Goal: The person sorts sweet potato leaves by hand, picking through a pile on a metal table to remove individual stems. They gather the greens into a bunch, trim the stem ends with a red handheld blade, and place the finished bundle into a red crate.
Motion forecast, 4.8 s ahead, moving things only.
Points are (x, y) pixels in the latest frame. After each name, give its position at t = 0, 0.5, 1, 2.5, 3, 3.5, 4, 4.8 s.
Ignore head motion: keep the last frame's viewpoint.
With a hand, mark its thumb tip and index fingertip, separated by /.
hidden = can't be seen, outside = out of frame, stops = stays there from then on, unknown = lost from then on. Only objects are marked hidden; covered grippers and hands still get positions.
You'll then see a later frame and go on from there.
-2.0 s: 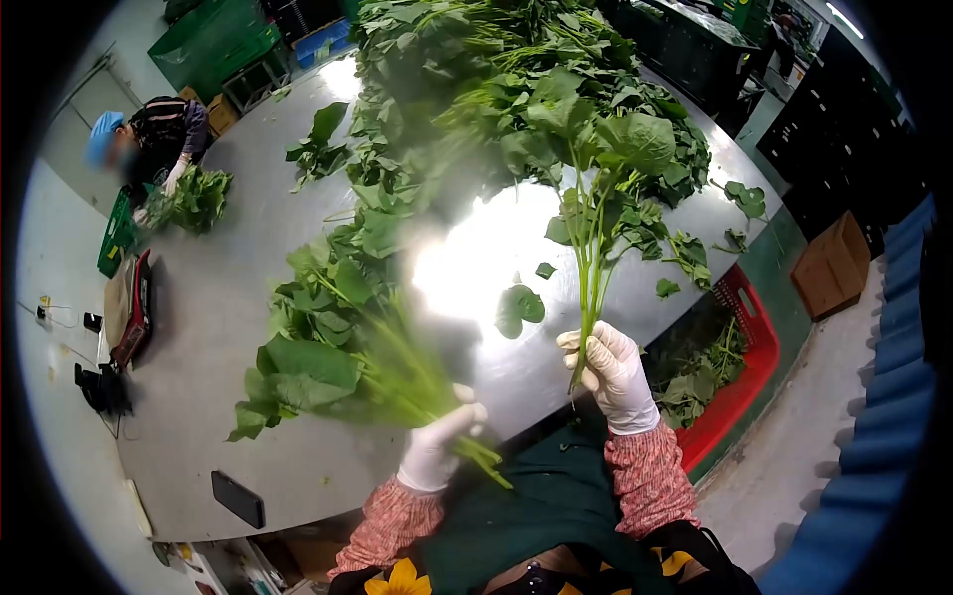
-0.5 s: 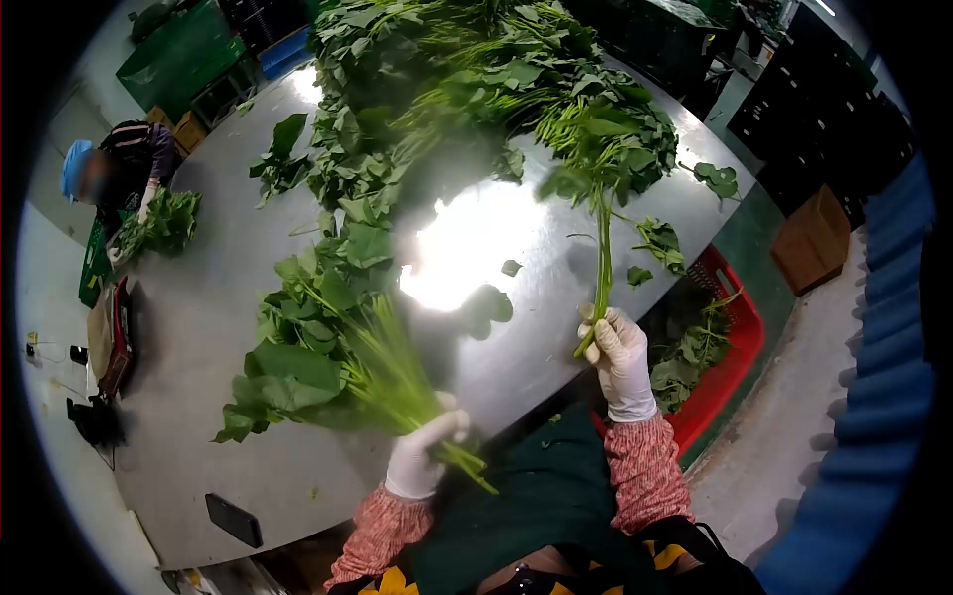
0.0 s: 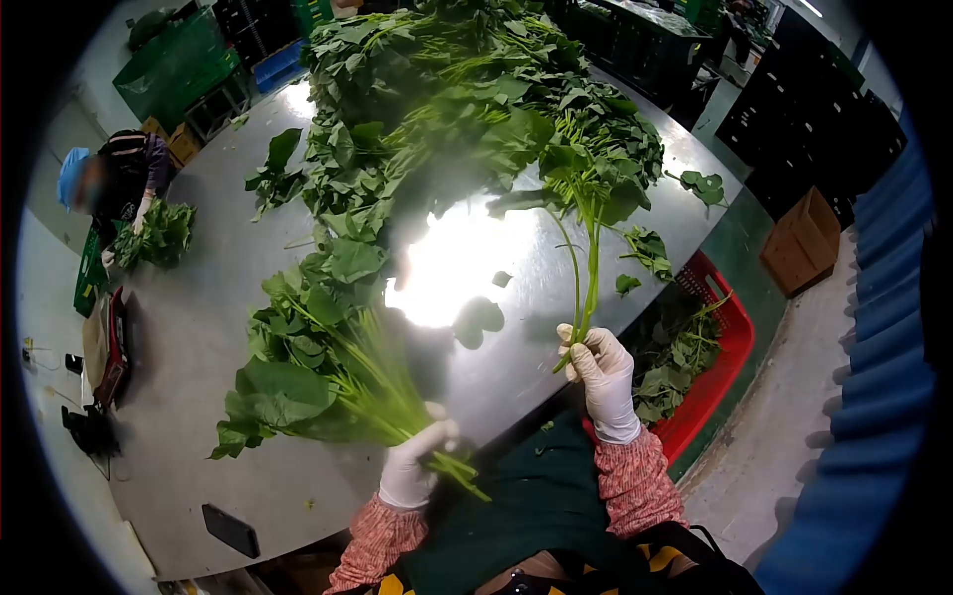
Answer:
gathered bunch of sweet potato greens: (331, 372) (328, 373) (335, 362) (335, 337) (323, 377) (341, 383) (299, 379) (280, 377)
loose handful of sweet potato greens: (599, 134) (599, 134) (599, 134) (624, 198) (649, 204) (585, 187) (507, 247) (507, 247)
left hand: (444, 429)/(440, 415) (445, 429)/(441, 416) (441, 419)/(441, 407) (437, 413)/(434, 398) (434, 440)/(431, 425) (442, 438)/(441, 425) (380, 426)/(381, 413) (362, 417)/(360, 405)
right hand: (574, 344)/(566, 332) (565, 352)/(563, 344) (631, 270)/(642, 255) (593, 284)/(626, 227) (655, 273)/(685, 219) (570, 300)/(572, 280) (512, 452)/(505, 442) (548, 411)/(560, 339)

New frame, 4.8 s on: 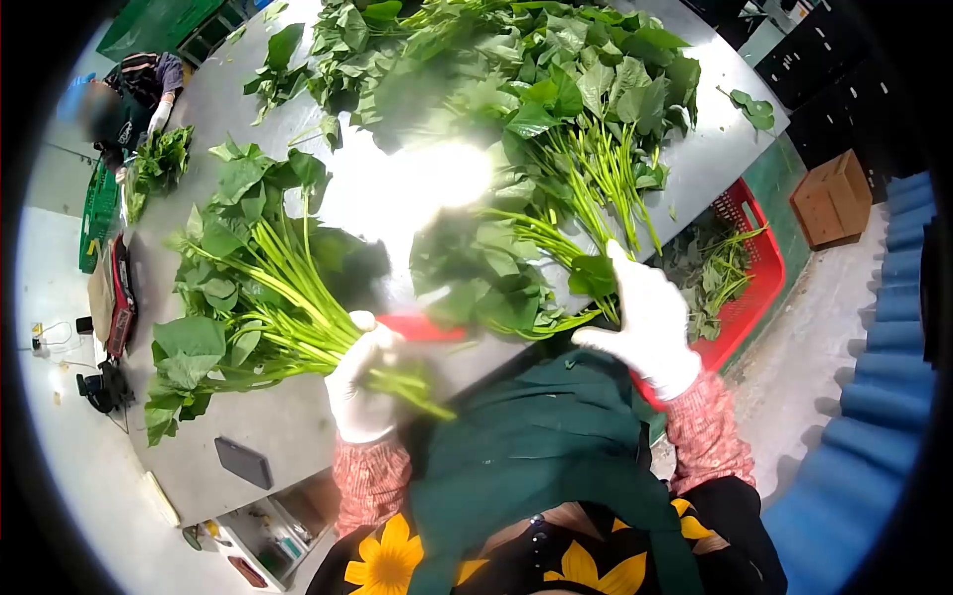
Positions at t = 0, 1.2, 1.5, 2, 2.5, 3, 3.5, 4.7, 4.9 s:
gathered bunch of sweet potato greens: (268, 297) (251, 297) (247, 297) (276, 298) (227, 309) (300, 277) (289, 286) (243, 300) (203, 323)
leafy sweet potato stem: (514, 238) (488, 137) (460, 111) (419, 235) hidden hidden hidden hidden hidden
leafy sweet potato stem: hidden hidden hidden hidden hidden hidden hidden (473, 187) (495, 187)
right hand: (590, 330)/(614, 246) (601, 194)/(596, 173) (584, 191)/(557, 196) (450, 331)/(430, 297) (743, 192)/(752, 168) (399, 329)/(396, 307) (450, 386)/(448, 339) (542, 283)/(548, 270) (566, 264)/(573, 242)

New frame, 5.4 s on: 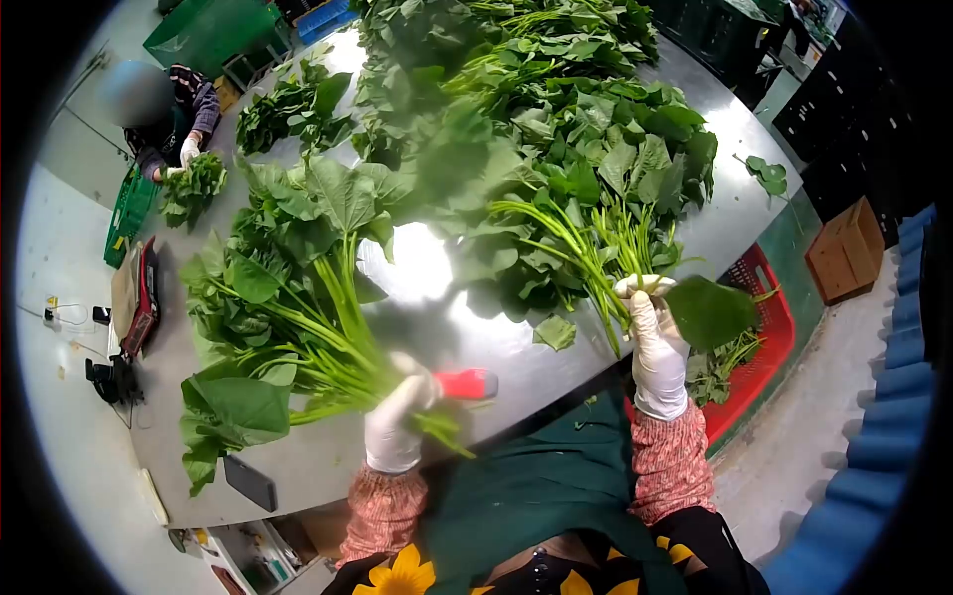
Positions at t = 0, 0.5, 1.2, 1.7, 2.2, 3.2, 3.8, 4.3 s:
gathered bunch of sweet potato greens: (305, 320) (350, 316) (391, 304) (386, 311) (404, 313) (347, 332) (360, 327) (389, 313)
leafy sweet potato stem: (563, 238) (526, 288) (468, 320) hidden hidden hidden hidden hidden
left hand: (419, 381)/(410, 365) (465, 371)/(467, 355) (467, 375)/(471, 365) (482, 406)/(495, 372) (496, 414)/(494, 382) (458, 367)/(470, 366) (445, 375)/(460, 357) (483, 428)/(495, 374)
right hand: (633, 295)/(631, 282) (531, 397)/(520, 389) (502, 455)/(491, 448) (489, 387)/(491, 361) (488, 370)/(511, 371) (490, 439)/(485, 427) (513, 361)/(499, 333) (485, 386)/(481, 376)

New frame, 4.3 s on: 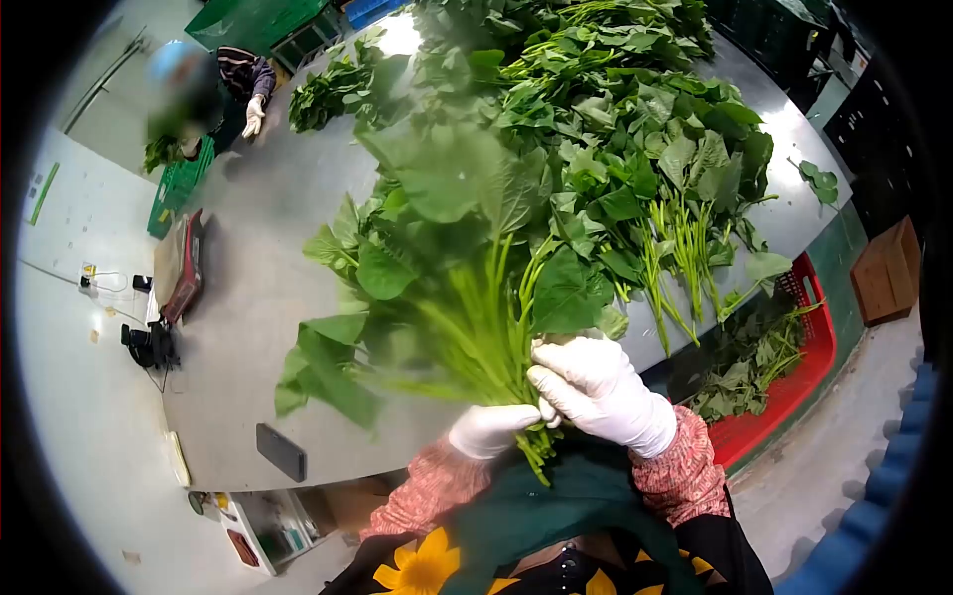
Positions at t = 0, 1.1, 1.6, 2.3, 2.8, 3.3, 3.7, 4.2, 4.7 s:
gathered bunch of sweet potato greens: (447, 290) (391, 288) (402, 296) (425, 296) (415, 302) (444, 304) (432, 301) (435, 309) (363, 308)
leafy sweet potato stem: hidden (685, 198) (595, 184) (491, 298) hidden hidden hidden hidden hidden
single leaf with stalk: hidden hidden hidden hidden hidden (537, 263) (623, 370) (670, 286) (670, 286)
left hand: (531, 414)/(548, 360) (493, 370)/(492, 344) (501, 367)/(502, 343) (515, 367)/(520, 343) (501, 369)/(503, 349) (533, 369)/(536, 353) (512, 367)/(519, 356) (536, 383)/(553, 375) (447, 333)/(448, 346)
right hand: (538, 371)/(535, 360) (666, 311)/(656, 296) (623, 337)/(613, 317) (540, 387)/(546, 377) (704, 314)/(680, 260) (527, 347)/(535, 330) (531, 374)/(525, 356) (531, 343)/(542, 336) (679, 392)/(677, 366)

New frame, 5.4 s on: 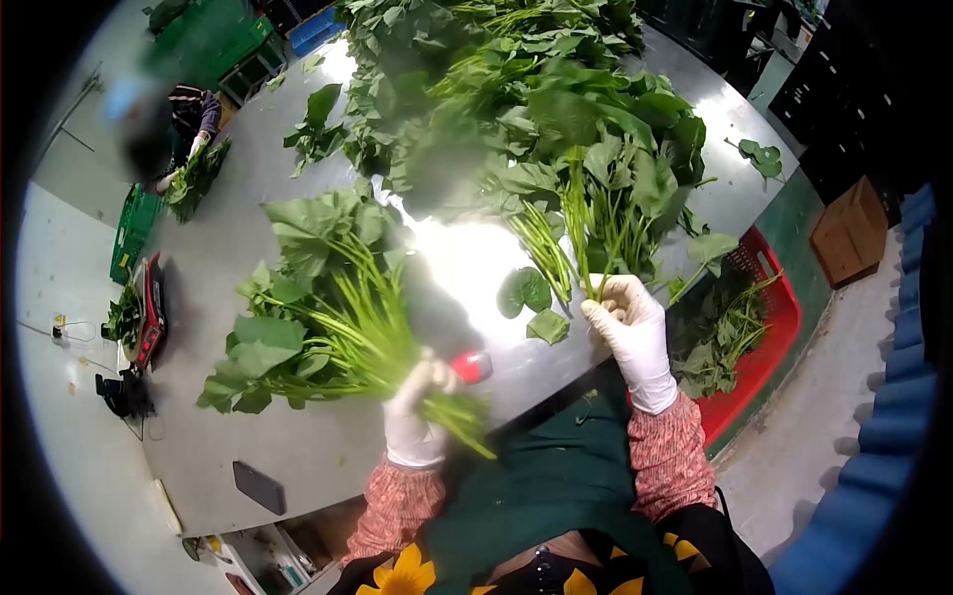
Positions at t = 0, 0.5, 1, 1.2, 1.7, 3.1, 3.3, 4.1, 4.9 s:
gathered bunch of sweet potato greens: (340, 320) (371, 321) (363, 324) (367, 315) (344, 313) (356, 323) (362, 324) (328, 334) (376, 319)
leafy sweet potato stem: (576, 193) (436, 289) hidden hidden hidden hidden hidden hidden hidden
sweet potato stem with broad leaves: hidden hidden hidden (591, 282) (641, 262) (615, 255) (534, 304) (599, 334) hidden
left hand: (425, 363)/(426, 353) (476, 369)/(481, 358) (459, 372)/(462, 363) (456, 371)/(459, 357) (446, 370)/(447, 357) (456, 376)/(458, 364) (463, 380)/(465, 363) (427, 361)/(431, 362) (468, 375)/(474, 368)
right hand: (584, 307)/(593, 290) (499, 395)/(490, 379) (644, 305)/(637, 285) (633, 330)/(637, 319) (622, 334)/(629, 328) (601, 325)/(594, 306) (537, 373)/(523, 350) (569, 367)/(562, 341) (544, 347)/(538, 306)

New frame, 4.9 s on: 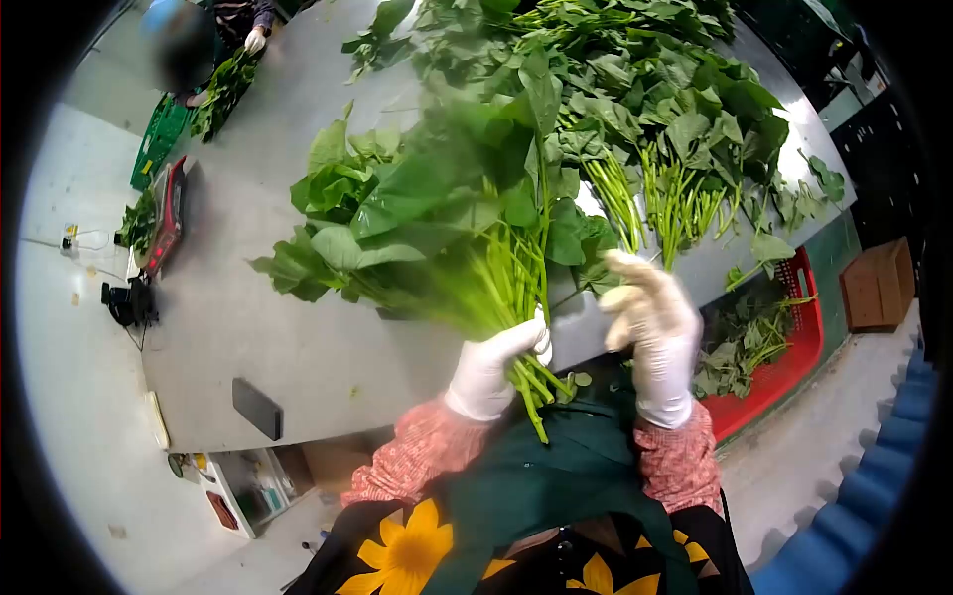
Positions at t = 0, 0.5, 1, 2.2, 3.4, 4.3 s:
gathered bunch of sweet potato greens: (439, 238) (380, 226) (344, 237) (380, 220) (465, 233) (469, 234)
left hand: (536, 320)/(541, 313) (487, 301)/(487, 287) (441, 274)/(442, 263) (492, 337)/(504, 325) (541, 356)/(560, 333) (536, 346)/(549, 324)
right hand: (632, 305)/(629, 260) (608, 287)/(621, 239) (746, 320)/(753, 301) (598, 291)/(590, 261) (566, 221)/(577, 240) (657, 225)/(630, 204)

